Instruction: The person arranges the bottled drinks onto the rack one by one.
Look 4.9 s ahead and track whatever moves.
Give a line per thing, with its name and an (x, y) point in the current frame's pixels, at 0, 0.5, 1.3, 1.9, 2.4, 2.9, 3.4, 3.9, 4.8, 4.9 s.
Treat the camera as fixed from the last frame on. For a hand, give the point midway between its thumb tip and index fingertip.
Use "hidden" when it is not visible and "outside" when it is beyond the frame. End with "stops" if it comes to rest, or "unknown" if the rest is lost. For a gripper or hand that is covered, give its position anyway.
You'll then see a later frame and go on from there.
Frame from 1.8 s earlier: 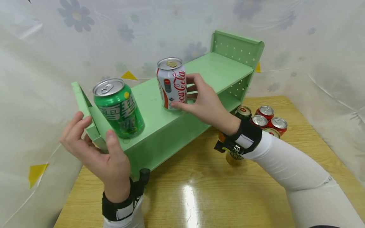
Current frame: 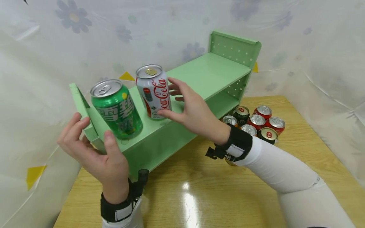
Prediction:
green and gold kvass can: (231, 162) (231, 162) (231, 162) (231, 162) (234, 151) (234, 151) (233, 152) (234, 150) (238, 104) (238, 97)
right hand: (165, 96) (202, 91) (229, 125) (230, 141) (231, 147) (232, 149) (231, 152) (232, 148) (230, 103) (229, 97)

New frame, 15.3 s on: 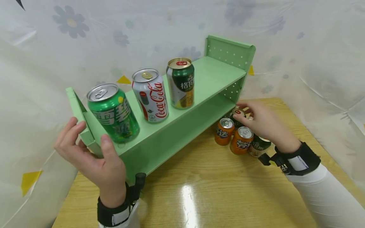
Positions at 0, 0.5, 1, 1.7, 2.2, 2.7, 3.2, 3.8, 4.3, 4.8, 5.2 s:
orange Fanta can: (241, 141) (241, 141) (241, 140) (239, 140) (239, 140) (238, 140) (238, 140) (237, 139) (239, 140) (245, 123) (244, 109)
right hand: (236, 111) (242, 125) (242, 131) (240, 135) (241, 137) (238, 139) (238, 138) (236, 138) (240, 133) (244, 116) (241, 102)

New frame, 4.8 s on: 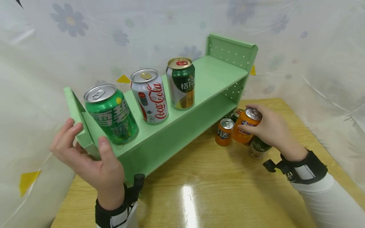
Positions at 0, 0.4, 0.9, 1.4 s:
orange Fanta can: (246, 125) (246, 111) (245, 87) hidden
right hand: (245, 117) (243, 103) (240, 74) unknown

